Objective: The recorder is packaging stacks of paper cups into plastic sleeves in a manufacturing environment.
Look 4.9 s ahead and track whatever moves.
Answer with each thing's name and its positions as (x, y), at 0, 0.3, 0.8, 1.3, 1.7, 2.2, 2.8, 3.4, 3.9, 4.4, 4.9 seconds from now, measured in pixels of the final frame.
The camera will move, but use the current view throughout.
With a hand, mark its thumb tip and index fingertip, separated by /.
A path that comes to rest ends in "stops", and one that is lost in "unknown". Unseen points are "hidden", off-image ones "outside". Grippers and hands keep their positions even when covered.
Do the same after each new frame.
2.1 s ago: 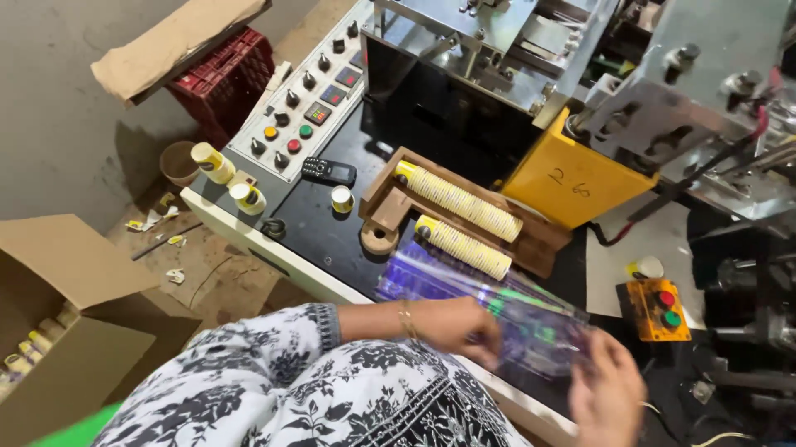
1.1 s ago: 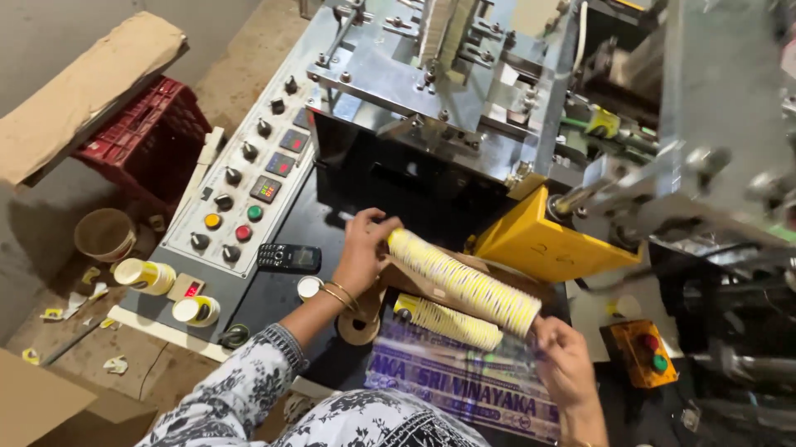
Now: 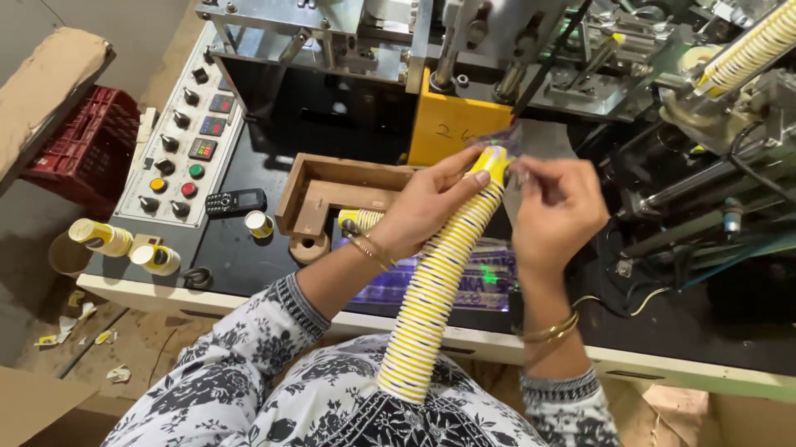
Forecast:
long stack of yellow paper cups: (443, 273) (497, 277) (499, 302) (474, 325) (418, 313) (369, 296) (408, 316) (384, 302) (401, 278) (356, 267) (273, 308)
clear plastic sleeve with purple print: (504, 143) (544, 164) (472, 286) (459, 316) (420, 299) (382, 287) (419, 307) (397, 294) (411, 269) (368, 258) (297, 300)
left hand: (483, 178)/(497, 157) (505, 193)/(503, 172) (449, 416)/(423, 399) (457, 299)/(437, 296) (388, 288)/(388, 275) (374, 252)/(352, 275) (401, 288)/(403, 266) (402, 257)/(410, 248) (403, 241)/(405, 239) (366, 234)/(367, 233) (294, 327)/(288, 278)
right hand: (524, 168)/(529, 162) (549, 219)/(560, 227) (495, 421)/(507, 409) (475, 311)/(477, 305) (463, 282)/(455, 264) (445, 306)/(429, 301) (419, 261)/(421, 249) (425, 261)/(432, 251) (406, 261)/(427, 252) (368, 248)/(385, 251) (309, 308)/(316, 313)

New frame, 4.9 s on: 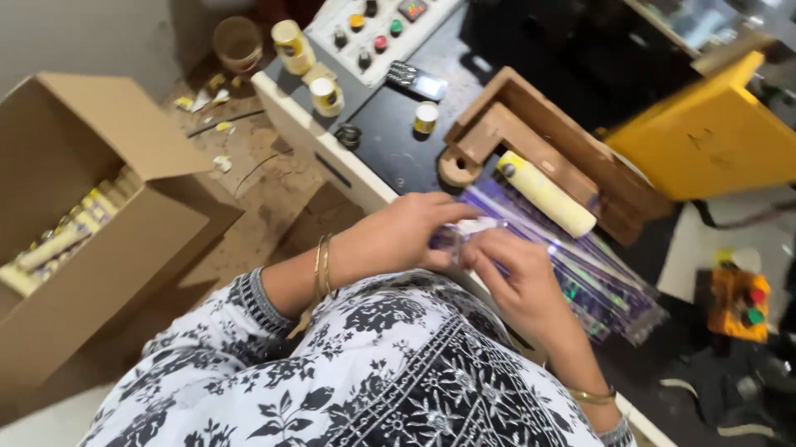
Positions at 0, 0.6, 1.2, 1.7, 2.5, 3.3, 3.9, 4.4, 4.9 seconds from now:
long stack of yellow paper cups: (470, 242) outside hidden hidden hidden hidden hidden hidden hidden
clear plastic sleeve with purple print: (470, 238) outside hidden hidden hidden hidden hidden hidden hidden
stack of yellow paper cups: (546, 194) (546, 194) (560, 197) (544, 147) (570, 123) stops
left hand: (452, 262)/(477, 214) (131, 140)/(108, 113) (530, 169)/(553, 157) (495, 142)/(499, 96) (472, 154)/(487, 111) (508, 129)/(508, 78) outside outside outside
right hand: (477, 254)/(475, 261) (575, 263)/(584, 258) (589, 226)/(590, 230) (544, 193)/(590, 186) (448, 207)/(523, 161) (554, 204)/(633, 206) unknown

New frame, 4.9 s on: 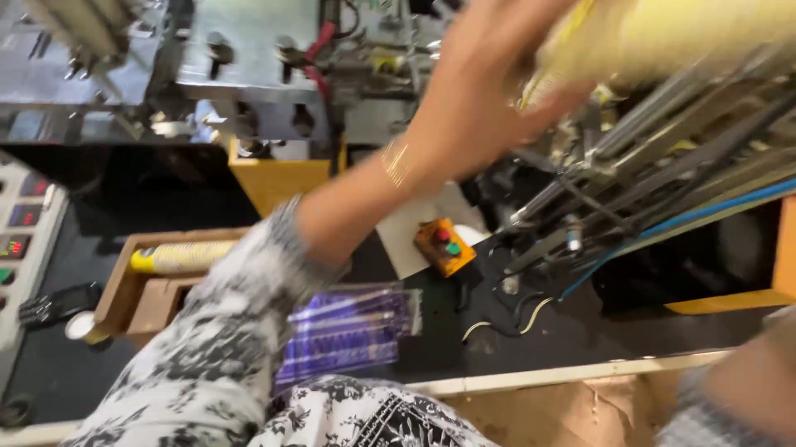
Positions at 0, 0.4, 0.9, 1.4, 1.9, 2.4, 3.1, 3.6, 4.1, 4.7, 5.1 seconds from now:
stack of yellow paper cups: (184, 257) (184, 257) (184, 257) (184, 257) (184, 257) (200, 253) (216, 253) (227, 253) (211, 251) (213, 245) (213, 245)
stack of yellow paper cups: (665, 35) (397, 309) (300, 290) (255, 295) (248, 302) (234, 303) (234, 303) (235, 297) (218, 295) (251, 299) (258, 299)
short stack of yellow paper cups: hidden hidden hidden (366, 266) (331, 258) (305, 249) (342, 288) (323, 251) (324, 250) (298, 294) hidden
left hand: (553, 116)/(568, 18) (246, 325)/(234, 297) (237, 316)/(233, 283) (269, 307)/(269, 278) (267, 305)/(262, 280) (296, 268)/(289, 241) (258, 277)/(253, 252) (264, 285)/(261, 272) (298, 262)/(296, 235) (216, 315)/(226, 287) (220, 314)/(231, 289)
right hand: (721, 190)/outside (395, 337)/(483, 293) (309, 298)/(369, 275) (342, 265)/(384, 259) (361, 252)/(367, 263) (310, 263)/(308, 234) (339, 302)/(346, 274) (317, 263)/(319, 237) (326, 267)/(325, 237) (297, 310)/(296, 279) (297, 310)/(296, 280)

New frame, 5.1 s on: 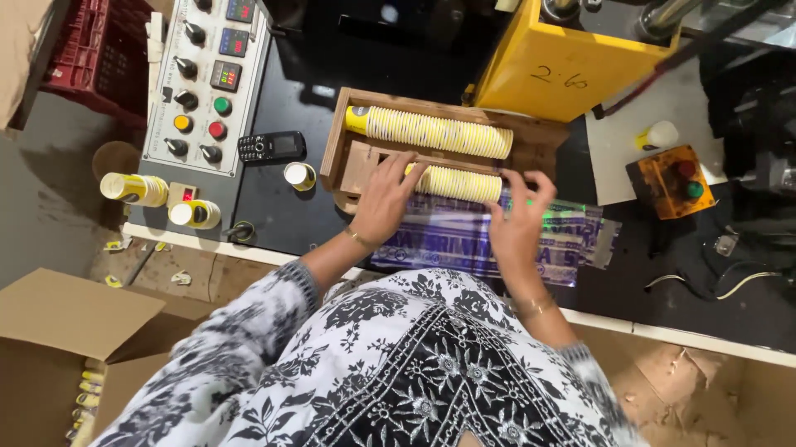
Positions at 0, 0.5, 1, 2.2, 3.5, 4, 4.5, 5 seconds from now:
stack of yellow paper cups: (450, 183) (448, 156) stops
clear plastic sleeve with purple print: hidden (485, 216) (485, 216) (480, 211) (467, 222) (496, 209) (496, 201) (518, 207)
left hand: (404, 188)/(419, 164) (304, 331)/(317, 303) (312, 305)/(320, 293) (452, 216)/(448, 218) (416, 194)/(446, 164) (412, 147)/(423, 147) (367, 121)/(372, 120) (401, 134)/(404, 156)
right hand: (486, 204)/(498, 172) (548, 347)/(547, 330) (509, 352)/(505, 340) (548, 305)/(552, 300) (504, 204)/(504, 180) (586, 243)/(573, 213) (657, 239)/(642, 241) (674, 235)/(644, 263)

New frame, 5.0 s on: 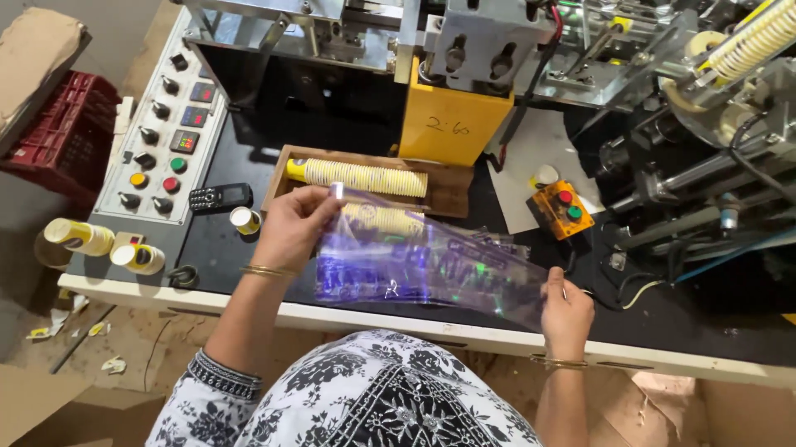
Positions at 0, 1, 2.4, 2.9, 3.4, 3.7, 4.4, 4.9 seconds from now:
stack of yellow paper cups: (357, 178) (357, 178) (357, 178) (357, 178) (368, 182) (370, 179) (336, 247) (507, 378)
clear plastic sleeve with purple print: (435, 255) (444, 257) (417, 275) (461, 287) (452, 279) (470, 283) (439, 315) (605, 306)
left hand: (329, 193)/(333, 211) (411, 248)/(394, 242) (449, 210)/(432, 212) (395, 267)/(397, 248) (317, 175)/(324, 162) (316, 171)/(315, 161) (367, 156)/(387, 139) (583, 262)/(602, 240)
right hand: (556, 268)/(543, 296) (523, 272)/(524, 266) (466, 258)/(458, 250) (544, 266)/(538, 263) (431, 197)/(427, 201) (441, 199)/(437, 208) (459, 289)/(438, 281) (718, 292)/(729, 298)

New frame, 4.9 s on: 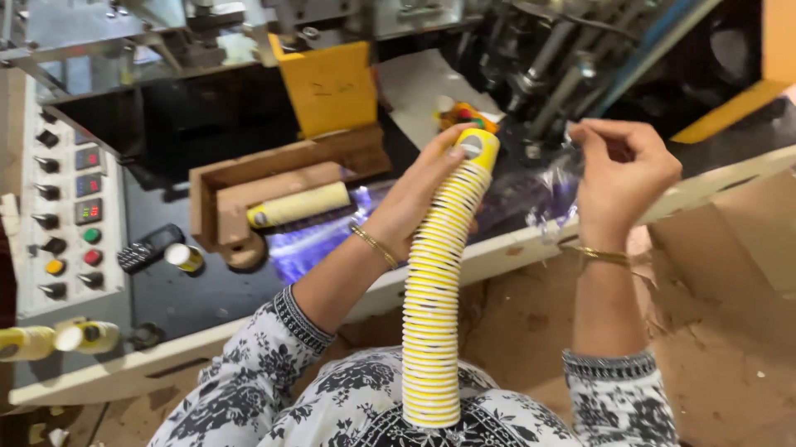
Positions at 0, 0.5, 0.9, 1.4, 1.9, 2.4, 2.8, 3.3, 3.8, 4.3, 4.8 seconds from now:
stack of yellow paper cups: (434, 276) (725, 334) outside outside outside outside outside (768, 249) (703, 293) (528, 351) (382, 314)
clear plastic sleeve with purple print: (535, 199) (749, 176) outside outside (785, 211) (771, 227) (756, 233) (730, 222) (641, 279) (498, 343) (374, 304)
left hand: (456, 149)/(471, 126) (723, 210)/(714, 166) outside outside outside outside (745, 224)/(748, 219) (721, 226)/(719, 230) (653, 288)/(665, 270) (481, 341)/(480, 333) (363, 304)/(359, 300)
right hand: (580, 127)/(588, 128) (767, 171)/outside outside outside (752, 286)/(768, 285) (769, 249)/(762, 242) (769, 246)/(765, 240) (767, 243)/(772, 242) (625, 283)/(615, 265) (495, 329)/(488, 318) (381, 311)/(383, 297)

